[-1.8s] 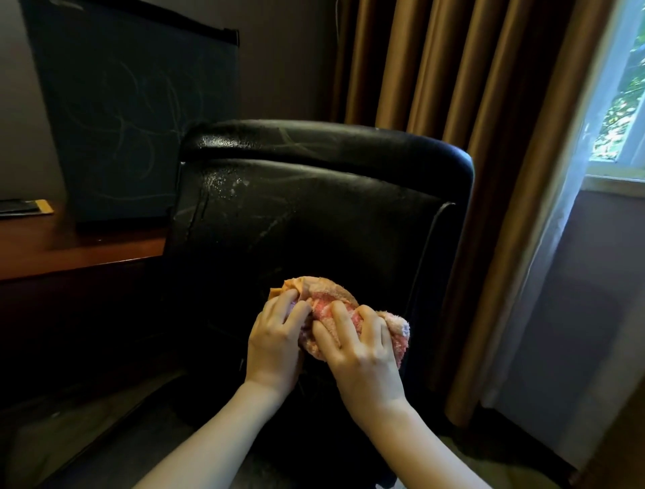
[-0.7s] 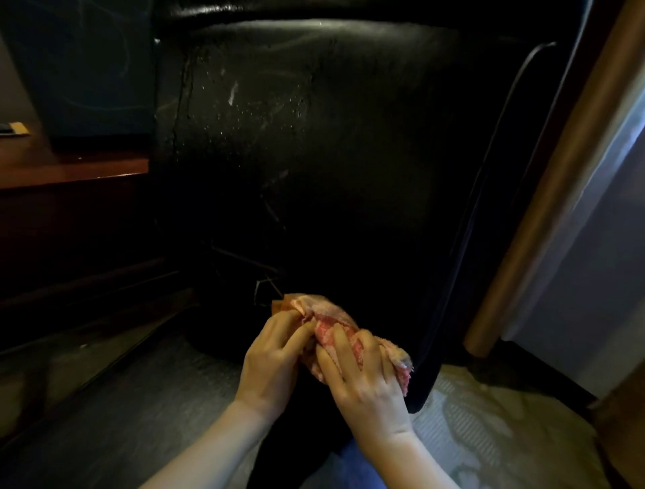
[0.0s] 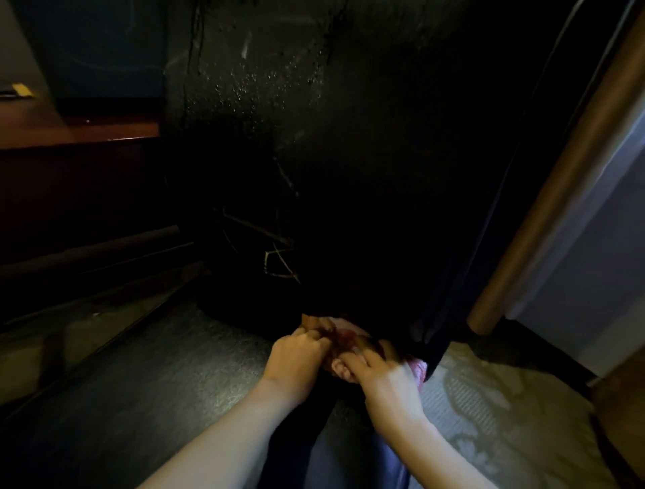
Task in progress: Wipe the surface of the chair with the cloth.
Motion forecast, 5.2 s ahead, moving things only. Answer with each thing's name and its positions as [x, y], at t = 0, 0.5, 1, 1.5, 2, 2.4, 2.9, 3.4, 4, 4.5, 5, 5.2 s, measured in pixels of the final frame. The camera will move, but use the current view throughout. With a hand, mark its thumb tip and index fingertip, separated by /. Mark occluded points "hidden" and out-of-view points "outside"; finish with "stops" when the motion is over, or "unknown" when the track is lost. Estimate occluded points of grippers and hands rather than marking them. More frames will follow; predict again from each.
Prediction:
pink and orange cloth: [350, 344] [350, 282] [341, 325] [365, 358] [468, 136] [460, 147] [408, 277] [394, 383] [378, 349] outside outside [285, 12]
left hand: [331, 349]/[331, 342] [305, 289]/[310, 275] [318, 351]/[312, 350] [338, 384]/[341, 374] [400, 146]/[417, 120] [413, 183]/[414, 163] [371, 304]/[375, 285] [370, 392]/[373, 380] [316, 360]/[346, 333] outside outside [275, 50]/[279, 1]
right hand: [352, 368]/[345, 361] [346, 303]/[335, 281] [348, 346]/[345, 338] [368, 383]/[360, 374] [519, 144]/[481, 111] [496, 186]/[467, 159] [437, 307]/[417, 291] [427, 413]/[398, 374] [428, 363]/[397, 331] outside [292, 8]/outside [296, 53]/[279, 22]

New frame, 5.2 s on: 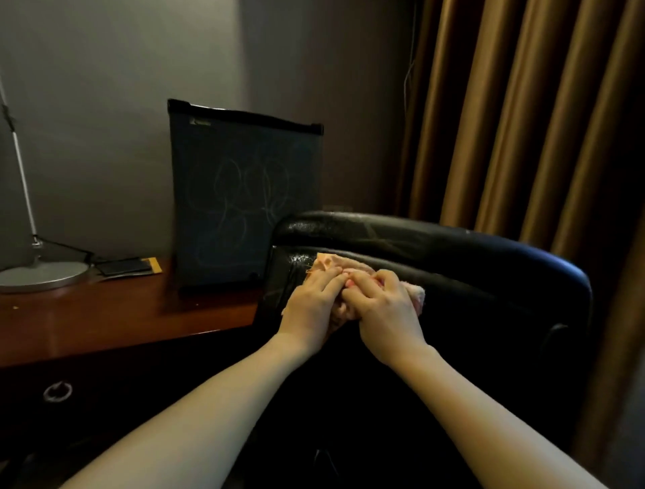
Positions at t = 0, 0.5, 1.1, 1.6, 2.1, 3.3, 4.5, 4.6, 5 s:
pink and orange cloth: [349, 284] [339, 363] [434, 236] [338, 229] [297, 226] [416, 245] [263, 304] [263, 320] [267, 351]
left hand: [340, 303]/[344, 273] [330, 383]/[338, 351] [429, 250]/[436, 220] [336, 232]/[340, 208] [293, 227]/[298, 205] [412, 245]/[420, 222] [262, 310]/[262, 289] [258, 334]/[260, 309] [261, 384]/[266, 343]
right hand: [355, 312]/[345, 295] [343, 416]/[329, 383] [451, 264]/[430, 240] [346, 238]/[332, 225] [306, 227]/[294, 214] [429, 261]/[410, 229] [266, 310]/[250, 299] [267, 337]/[252, 326] [268, 396]/[254, 373]

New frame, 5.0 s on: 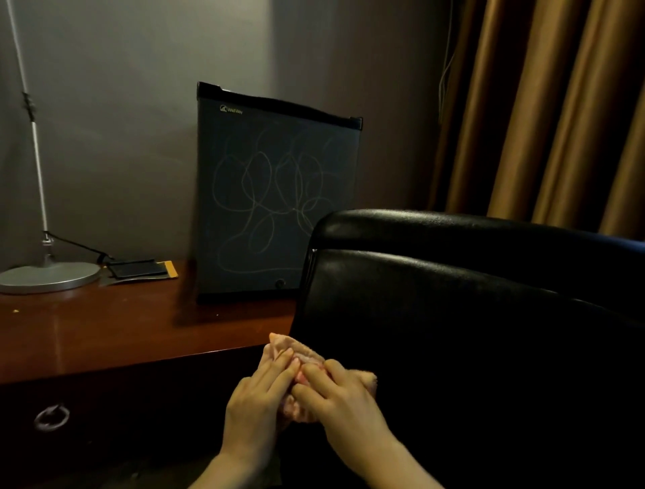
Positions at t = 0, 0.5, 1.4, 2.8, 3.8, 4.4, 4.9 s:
pink and orange cloth: [304, 377] [469, 278] [409, 409] outside [306, 463] [425, 456] [547, 332]
left hand: [296, 418]/[302, 367] [464, 295]/[451, 265] [394, 426]/[395, 391] outside outside/[292, 451] outside/[399, 427] [514, 367]/[525, 307]
right hand: [308, 437]/[291, 407] [495, 294]/[468, 282] [433, 441]/[411, 419] outside outside/[300, 474] outside/[427, 473] [610, 380]/[555, 345]

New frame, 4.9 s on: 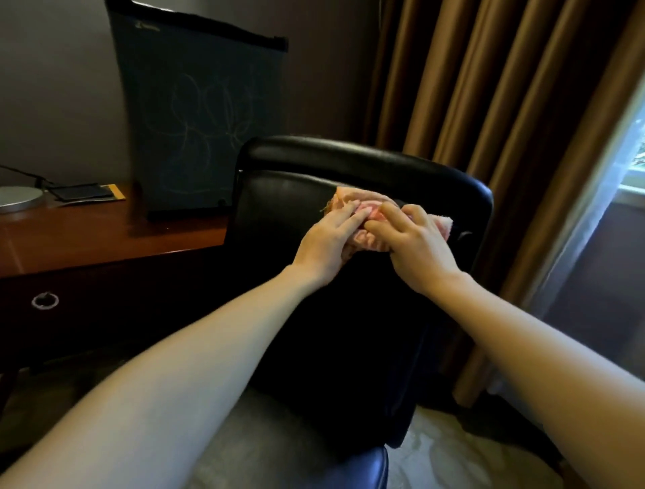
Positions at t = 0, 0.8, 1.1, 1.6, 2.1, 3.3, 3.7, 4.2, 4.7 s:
pink and orange cloth: [370, 219] [299, 326] [279, 339] [257, 375] [248, 448] outside outside [325, 428] [359, 288]
left hand: [355, 242]/[365, 205] [287, 342]/[292, 317] [269, 355]/[273, 331] [251, 382]/[256, 369] [248, 457]/[254, 437] outside outside/[305, 440] [315, 388]/[343, 345] [328, 240]/[361, 212]
right hand: [385, 239]/[372, 226] [313, 351]/[300, 331] [298, 374]/[282, 347] [265, 392]/[253, 374] [257, 478]/[243, 446] outside outside/[321, 467] [368, 407]/[349, 347] [461, 259]/[467, 216]

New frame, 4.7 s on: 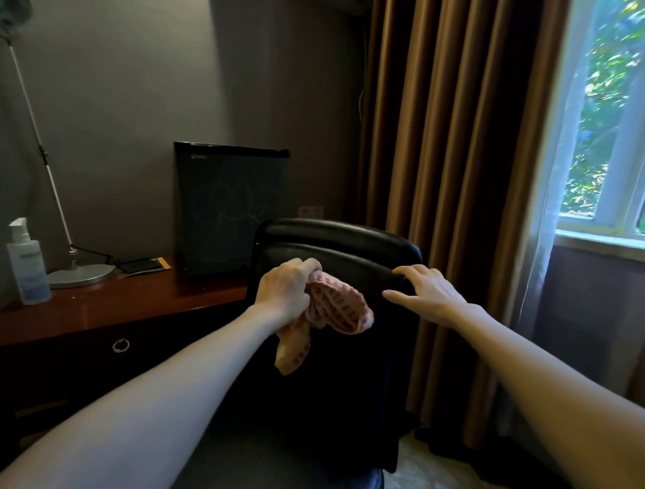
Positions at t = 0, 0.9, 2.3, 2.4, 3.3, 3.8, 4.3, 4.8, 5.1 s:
pink and orange cloth: [322, 313] [322, 304] [327, 435] [332, 456] outside outside outside outside [26, 462]
black leather swivel chair: [328, 358] [334, 343] [356, 427] [354, 439] outside outside outside outside outside
left hand: [303, 286]/[321, 270] [308, 275]/[325, 262] [302, 382]/[337, 354] [309, 397]/[343, 368] outside outside outside unknown
right hand: [384, 293]/[393, 267] [384, 267]/[392, 241] [433, 326]/[444, 293] [439, 337]/[446, 301] [296, 454]/[330, 427] outside outside outside [82, 398]/[20, 355]

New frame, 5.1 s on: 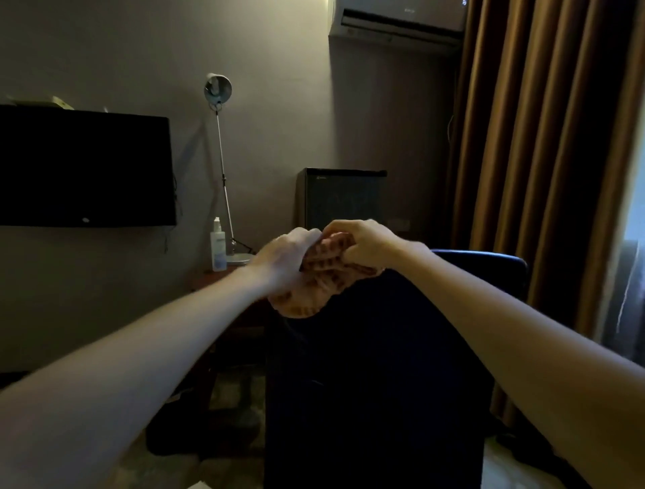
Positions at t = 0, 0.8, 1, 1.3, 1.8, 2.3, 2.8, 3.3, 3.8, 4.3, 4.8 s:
pink and orange cloth: [321, 272] [432, 277] [397, 274] [322, 274] [364, 275] [347, 271] [333, 303] [323, 361] [325, 391] [305, 297] [266, 288]
left hand: [314, 263]/[318, 243] [438, 270]/[433, 232] [405, 269]/[394, 233] [325, 260]/[318, 240] [367, 276]/[365, 238] [352, 289]/[346, 265] [328, 316]/[326, 287] [320, 378]/[320, 350] [320, 407]/[321, 379] [297, 295]/[296, 269] [260, 292]/[256, 269]
right hand: [342, 250]/[322, 236] [448, 261]/[439, 238] [417, 255]/[400, 235] [339, 247]/[324, 232] [383, 263]/[368, 234] [360, 288]/[360, 267] [348, 315]/[345, 292] [336, 380]/[329, 367] [336, 414]/[331, 395] [315, 296]/[313, 286] [277, 294]/[270, 281]

